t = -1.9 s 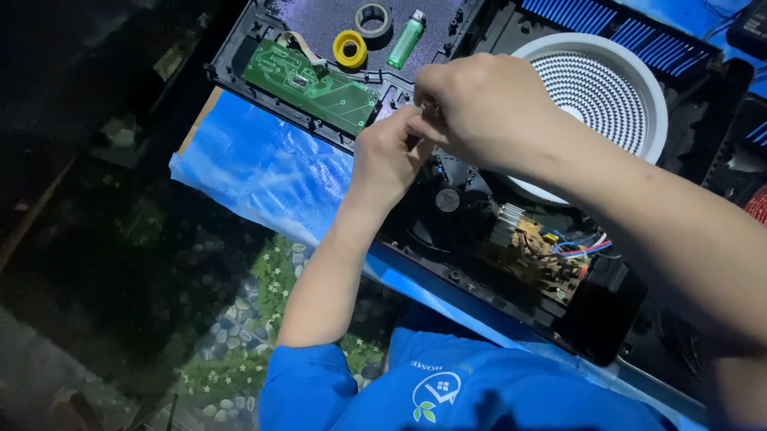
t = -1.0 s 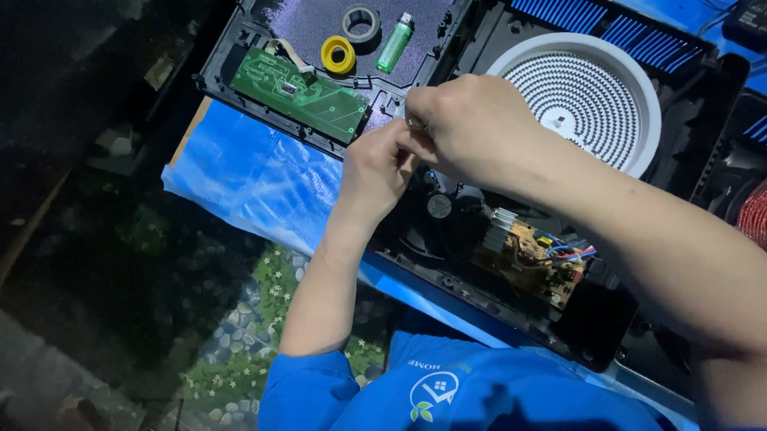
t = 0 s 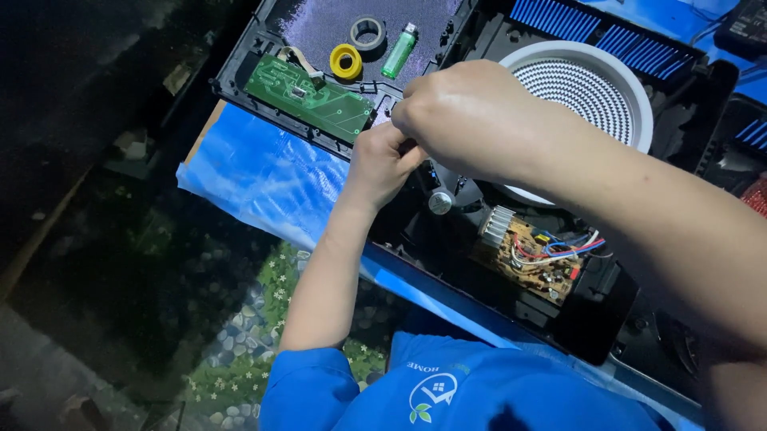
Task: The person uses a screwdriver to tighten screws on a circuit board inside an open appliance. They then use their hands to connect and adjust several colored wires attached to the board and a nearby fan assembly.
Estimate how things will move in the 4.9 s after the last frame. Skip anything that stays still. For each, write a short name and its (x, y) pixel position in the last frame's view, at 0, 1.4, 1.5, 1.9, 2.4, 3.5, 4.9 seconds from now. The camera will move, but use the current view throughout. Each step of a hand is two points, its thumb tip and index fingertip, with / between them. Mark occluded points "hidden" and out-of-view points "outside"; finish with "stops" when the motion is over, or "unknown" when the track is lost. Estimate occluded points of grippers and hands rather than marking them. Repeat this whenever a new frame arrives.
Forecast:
left hand: (430, 145)/(419, 147) (426, 143)/(432, 134) (426, 143)/(432, 134) (426, 143)/(432, 134) (425, 143)/(431, 134) (455, 148)/(454, 139) (463, 133)/(457, 130)
right hand: (447, 125)/(435, 133) (452, 104)/(486, 119) (453, 106)/(484, 118) (459, 107)/(485, 121) (461, 101)/(479, 113) (456, 129)/(456, 129) (472, 105)/(463, 117)

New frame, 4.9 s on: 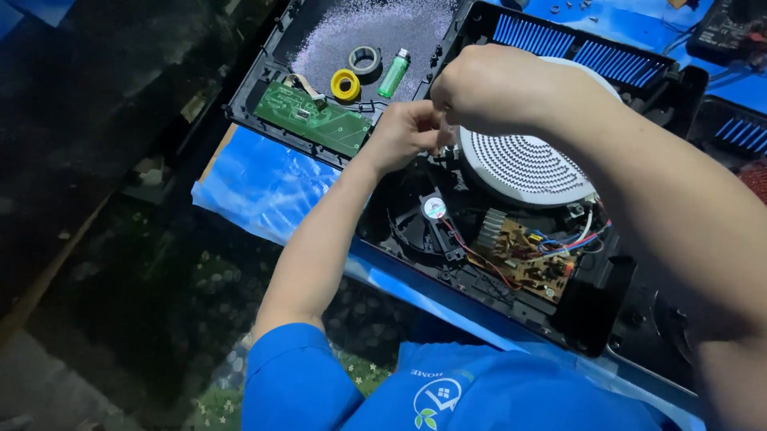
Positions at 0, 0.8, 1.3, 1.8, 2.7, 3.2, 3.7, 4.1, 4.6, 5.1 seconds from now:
clear-handled tester screwdriver: (445, 116) (475, 132) (496, 143) (644, 303) (616, 337) (614, 332) (611, 328) (602, 322) (598, 324) (586, 317)
left hand: (455, 137)/(449, 135) (458, 146)/(455, 135) (431, 136)/(435, 105) (395, 180)/(398, 176) (417, 216)/(452, 201) (422, 202)/(447, 207) (411, 204)/(438, 168) (397, 198)/(403, 159) (396, 187)/(408, 162) (401, 183)/(411, 159)
right hand: (460, 111)/(453, 122) (466, 119)/(470, 125) (513, 139)/(542, 141) (691, 322)/(684, 299) (639, 342)/(645, 337) (632, 335)/(639, 327) (629, 332)/(636, 324) (624, 327)/(627, 314) (622, 324)/(625, 314) (607, 331)/(614, 317)

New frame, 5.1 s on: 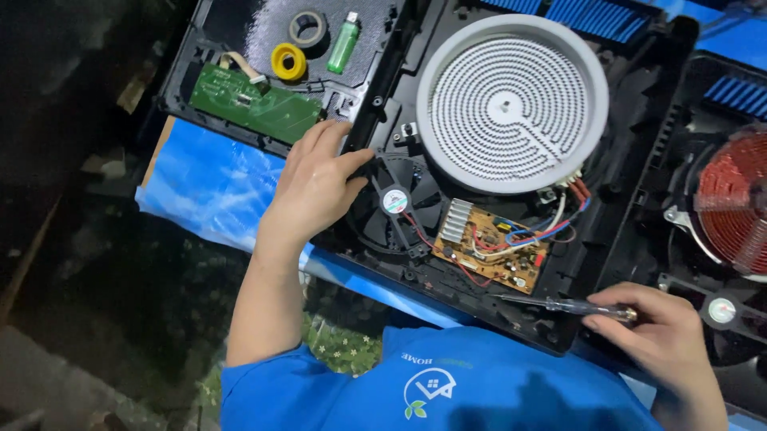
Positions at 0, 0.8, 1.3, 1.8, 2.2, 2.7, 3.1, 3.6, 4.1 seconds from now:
clear-handled tester screwdriver: (566, 306) (559, 307) (554, 248) (384, 125) (378, 125) (367, 133) (365, 135) (385, 141) (407, 146)
left hand: (359, 179)/(368, 151) (361, 189)/(367, 150) (365, 163)/(374, 136) (359, 152)/(366, 134) (362, 154)/(370, 136) (362, 156)/(374, 143) (363, 152)/(375, 146) (379, 154)/(375, 154) (378, 156)/(370, 138)
right hand: (587, 321)/(595, 305) (579, 323)/(584, 303) (550, 275)/(554, 248) (369, 120)/(384, 111) (362, 129)/(378, 113) (349, 140)/(374, 134) (347, 144)/(367, 131) (394, 140)/(393, 149) (414, 154)/(406, 140)

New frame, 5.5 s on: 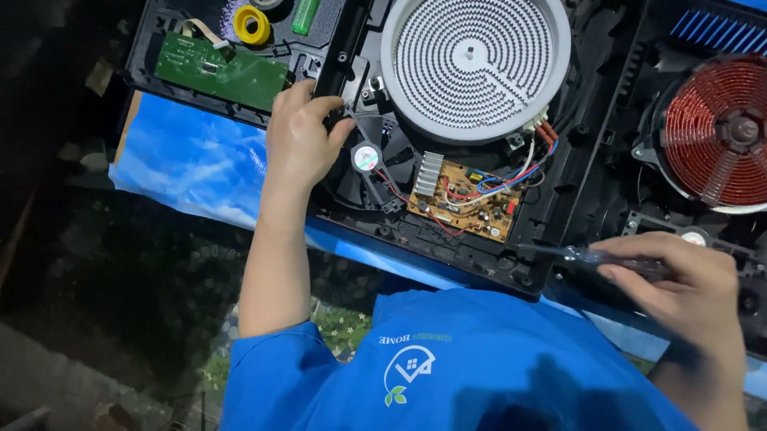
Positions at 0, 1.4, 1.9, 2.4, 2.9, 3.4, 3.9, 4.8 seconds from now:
clear-handled tester screwdriver: (587, 255) (583, 252) (586, 254) (586, 249) (583, 250) (587, 252) (588, 255) (635, 247)
left hand: (348, 121)/(338, 102) (366, 189)/(393, 176) (326, 138)/(333, 102) (339, 123)/(331, 107) (333, 107)/(335, 111) (347, 120)/(334, 110) (346, 118)/(335, 109) (403, 165)/(404, 163)
right hand: (598, 271)/(602, 253) (597, 265)/(611, 246) (598, 263)/(611, 244) (602, 259)/(612, 240) (597, 259)/(609, 242) (601, 264)/(614, 245) (607, 267)/(617, 249) (664, 256)/(678, 239)

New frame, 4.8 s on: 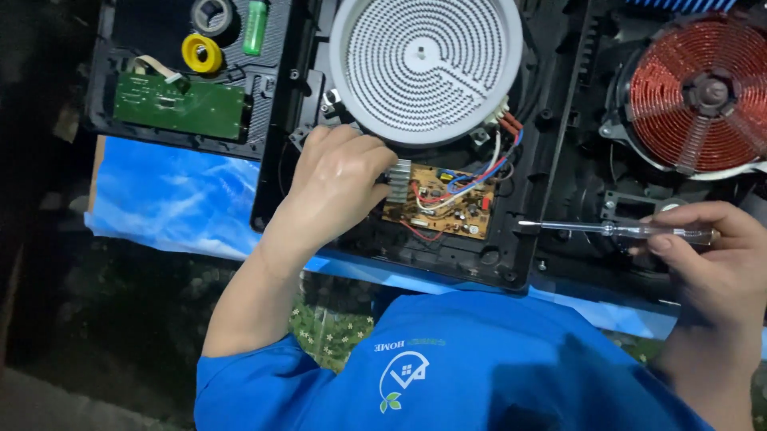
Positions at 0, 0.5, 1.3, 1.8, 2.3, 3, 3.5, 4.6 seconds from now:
clear-handled tester screwdriver: (618, 229) (613, 230) (634, 287) (556, 275) (502, 254) (561, 252) (556, 259) (541, 260)
left hand: (372, 180)/(371, 179) (380, 193)/(385, 182) (450, 221)/(439, 227) (442, 220)/(434, 238) (463, 219)/(459, 227) (474, 223)/(469, 227) (467, 222)/(469, 220) (460, 214)/(457, 218)
right hand: (648, 236)/(659, 217) (640, 236)/(651, 217) (659, 301)/(678, 282) (566, 283)/(576, 272) (507, 256)/(506, 252) (539, 247)/(543, 235) (536, 251)/(542, 243) (521, 259)/(523, 248)

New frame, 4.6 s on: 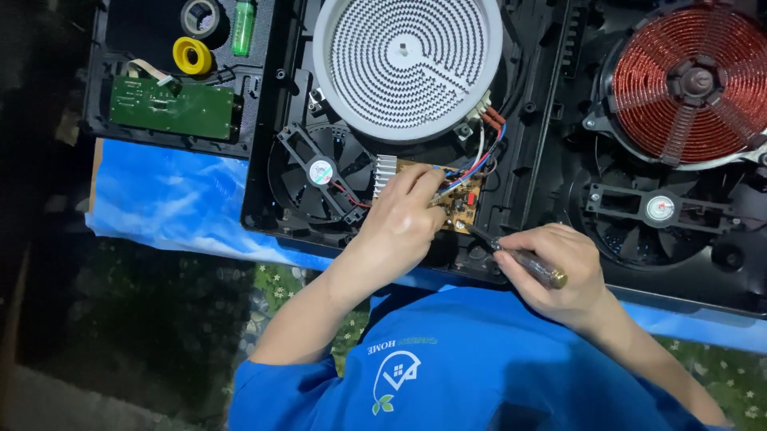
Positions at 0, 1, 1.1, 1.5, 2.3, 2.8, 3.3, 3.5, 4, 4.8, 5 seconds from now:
left hand: (440, 212)/(438, 216) (413, 251)/(417, 243) (405, 250)/(406, 247) (407, 181)/(411, 175) (398, 201)/(395, 189) (404, 193)/(396, 191) (407, 187)/(404, 190) (410, 182)/(411, 180) (391, 196)/(407, 190) (427, 186)/(425, 180) (418, 152)/(412, 158)

